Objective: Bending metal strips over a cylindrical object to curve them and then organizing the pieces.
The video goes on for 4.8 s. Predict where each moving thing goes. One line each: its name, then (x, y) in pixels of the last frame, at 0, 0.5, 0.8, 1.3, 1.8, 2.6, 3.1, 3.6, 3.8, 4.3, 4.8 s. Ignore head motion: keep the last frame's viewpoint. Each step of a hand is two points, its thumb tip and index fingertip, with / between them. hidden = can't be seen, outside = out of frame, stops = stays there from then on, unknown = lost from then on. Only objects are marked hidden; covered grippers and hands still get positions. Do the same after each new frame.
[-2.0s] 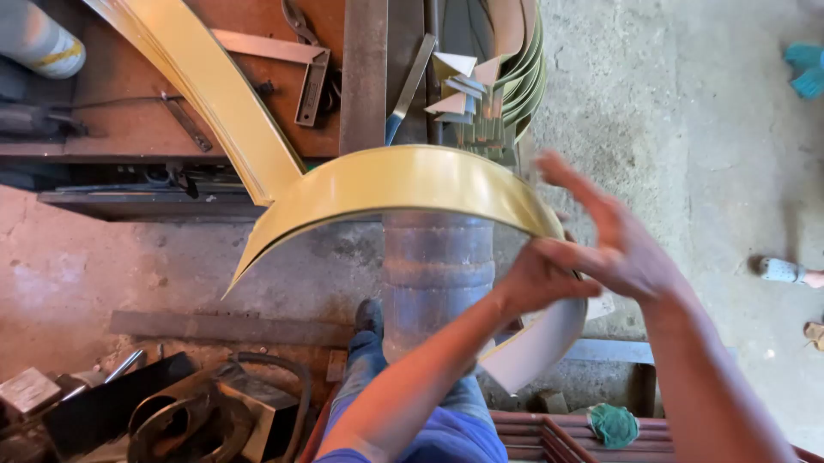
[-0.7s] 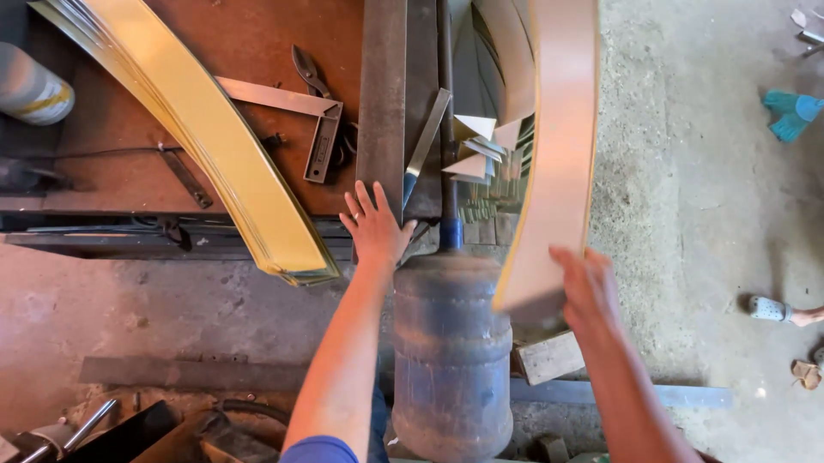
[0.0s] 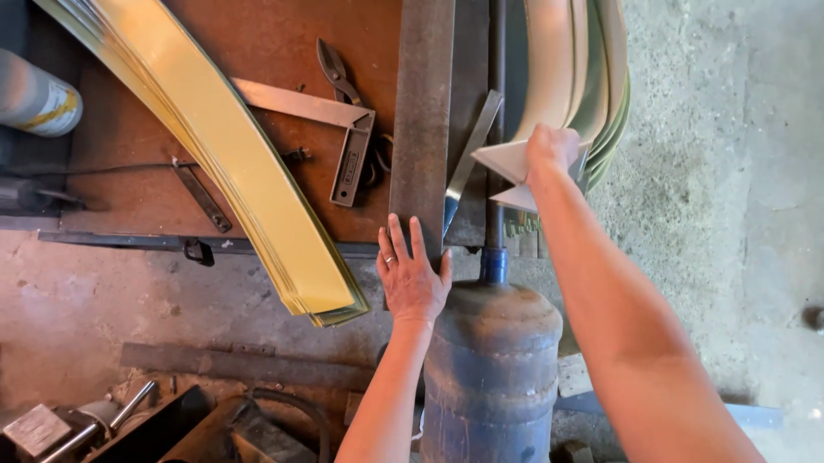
yellow metal strip bunch: (550, 64) (581, 90) (568, 110) (568, 110) hidden hidden hidden hidden hidden hidden hidden
yellow metal strip bunch: (229, 135) (229, 135) (229, 135) (252, 215) (247, 227) (274, 298) (335, 433) (304, 360) (320, 328) (378, 416) (357, 433)
left hand: (447, 254)/(410, 220) (451, 251)/(410, 217) (323, 264)/(299, 257) (313, 313)/(305, 303) (303, 328)/(302, 316) (388, 381)/(394, 318) (319, 417)/(345, 373) (266, 349)/(283, 333) (306, 306)/(324, 289) (404, 422)/(401, 380) (366, 417)/(387, 360)
right hand: (544, 131)/(542, 140) (543, 163)/(572, 146) (533, 353)/(534, 350) (343, 306)/(356, 285) (300, 330)/(319, 299) outside/(510, 419) (542, 402)/(547, 360) (537, 426)/(558, 368) (540, 425)/(565, 368) (550, 421)/(566, 370) (576, 390)/(608, 393)

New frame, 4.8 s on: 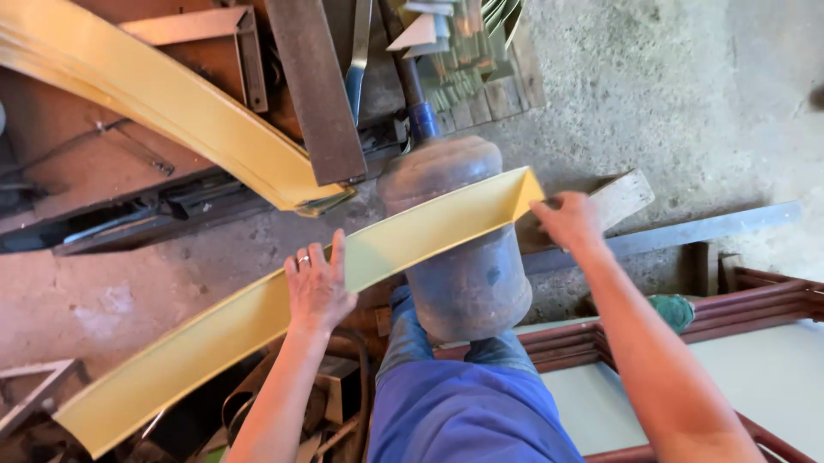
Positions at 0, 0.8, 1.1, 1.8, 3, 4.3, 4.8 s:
yellow metal strip bunch: (315, 277) (359, 239) (404, 228) (374, 232) (397, 215) (413, 211) (406, 216)
left hand: (344, 282)/(341, 227) (341, 258)/(329, 228) (381, 245)/(371, 216) (365, 255)/(342, 215) (365, 252)/(347, 213) (389, 236)/(369, 202) (359, 245)/(347, 202)
right hand: (532, 210)/(566, 204) (521, 188)/(526, 203) (517, 192)/(522, 204) (534, 189)/(538, 192) (474, 202)/(510, 159) (474, 192)/(509, 157) (470, 185)/(515, 155)

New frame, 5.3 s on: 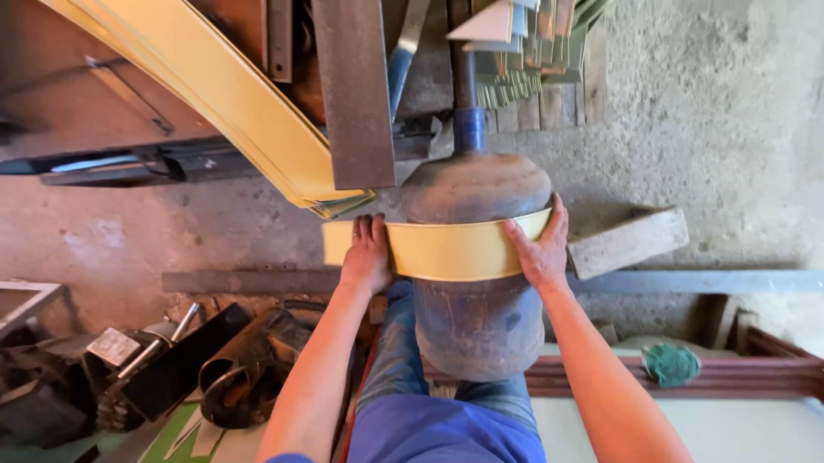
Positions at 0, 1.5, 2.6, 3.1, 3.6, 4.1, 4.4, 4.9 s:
yellow metal strip bunch: (451, 251) (453, 244) (463, 242) (470, 253) (481, 239) (477, 249) (482, 252) (505, 244)
left hand: (390, 254)/(380, 211) (375, 260)/(363, 210) (384, 223)/(354, 204) (384, 207)/(371, 211) (386, 205)/(380, 226) (387, 194)/(393, 195) (389, 198)/(395, 207) (343, 217)/(376, 230)
right hand: (506, 223)/(558, 192) (516, 204)/(563, 186) (509, 206)/(557, 192) (508, 215)/(559, 195) (526, 198)/(576, 178) (546, 194)/(567, 184) (557, 202)/(572, 188) (590, 274)/(595, 205)

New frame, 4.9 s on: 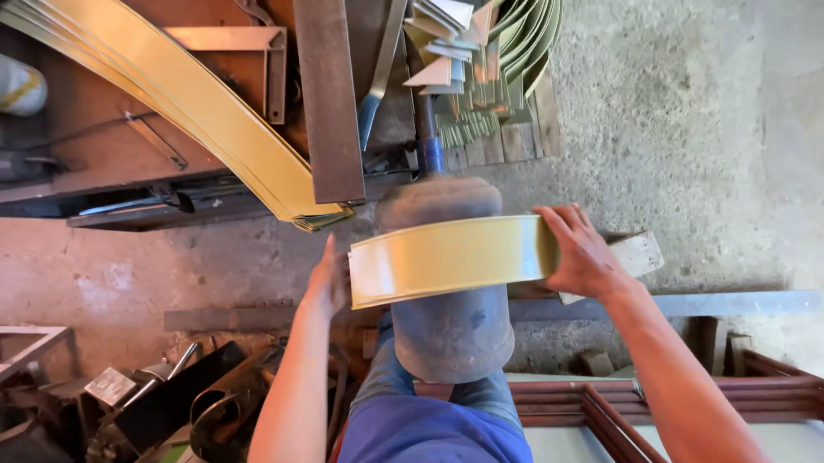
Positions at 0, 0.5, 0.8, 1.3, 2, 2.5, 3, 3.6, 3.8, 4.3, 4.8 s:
yellow metal strip bunch: (470, 252) (435, 279) (369, 213) outside outside outside outside outside hidden hidden hidden
yellow metal strip bunch: (187, 90) (187, 90) (187, 90) (187, 90) (187, 90) (187, 90) (187, 90) (244, 132) (244, 132) (246, 121) (256, 128)
left hand: (331, 238)/(361, 251) (604, 362)/(610, 299) (530, 256)/(494, 208) (405, 138)/(362, 106) (375, 140)/(334, 100) (377, 141)/(335, 103) (301, 178)/(263, 176) (296, 248)/(288, 245) (293, 240)/(295, 236) (284, 244)/(287, 246) (295, 249)/(298, 247)
right hand: (543, 271)/(537, 208) (460, 348)/(465, 241) (531, 357)/(564, 306) (556, 199)/(561, 209) outside outside (380, 194)/(380, 192) (341, 239)/(351, 222) (326, 232)/(347, 228) (317, 199)/(329, 210) (325, 208)/(337, 217)

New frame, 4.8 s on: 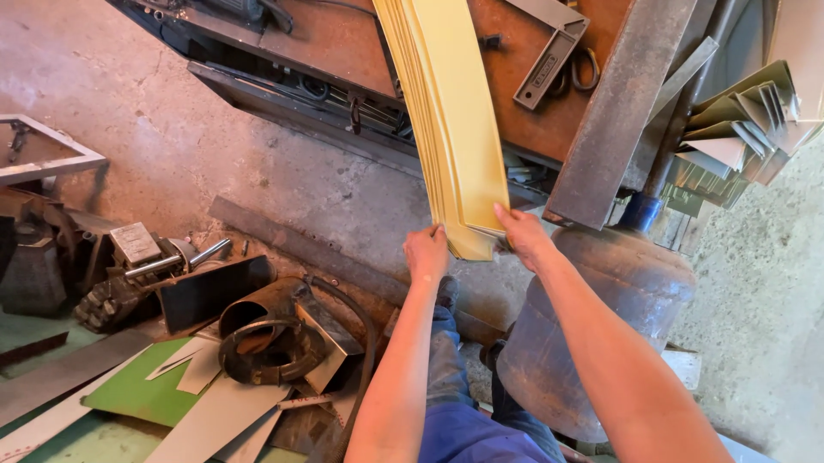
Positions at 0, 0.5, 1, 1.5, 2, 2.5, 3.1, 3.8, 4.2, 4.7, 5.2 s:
yellow metal strip bunch: (460, 90) (460, 94) (466, 76) (490, 77) (488, 77) (516, 70) (528, 108) (442, 212) (454, 255) (461, 269) (450, 272)
stack of flat yellow metal strips: (431, 96) (431, 96) (430, 78) (438, 76) (461, 78) (464, 65) (464, 36) stops
left hand: (441, 226)/(438, 223) (445, 222)/(452, 228) (487, 183)/(493, 186) (465, 211)/(465, 206) (481, 187)/(475, 193) (472, 138)/(460, 146) (563, 181)/(598, 192) (635, 334)/(605, 215) (497, 288)/(495, 271) (494, 328)/(520, 246) (479, 318)/(520, 255)
right hand: (496, 205)/(490, 215) (495, 215)/(511, 228) (494, 217)/(485, 226) (533, 211)/(523, 219) (529, 203)/(519, 205) (576, 175)/(555, 184) (571, 361)/(561, 344) (679, 347)/(664, 328) (673, 319)/(665, 307) (669, 318)/(663, 308) (666, 314)/(659, 309)

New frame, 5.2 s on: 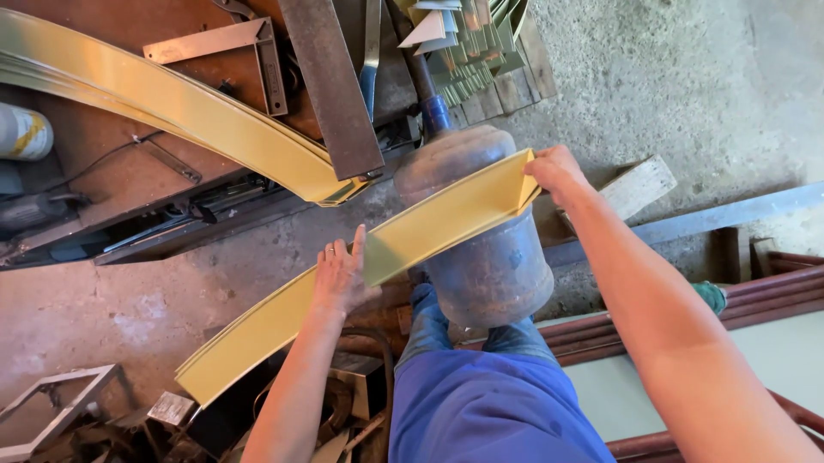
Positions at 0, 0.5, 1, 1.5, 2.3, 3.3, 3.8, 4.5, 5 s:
yellow metal strip bunch: (354, 268) (351, 257) (355, 259) (353, 266) (425, 229) (430, 235) (408, 232) (442, 238) (428, 221)
left hand: (374, 291)/(361, 225) (369, 280)/(353, 220) (378, 289)/(365, 223) (377, 288)/(359, 227) (410, 249)/(395, 213) (407, 242)/(388, 205) (386, 254)/(368, 209) (387, 250)/(373, 217) (403, 241)/(380, 206)
right hand: (525, 171)/(524, 170) (487, 227)/(456, 167) (488, 221)/(504, 152) (532, 171)/(540, 178) (534, 178)/(535, 182) (538, 179)/(543, 177) (564, 172)/(570, 174) (555, 176)/(559, 180) (509, 170)/(551, 151)

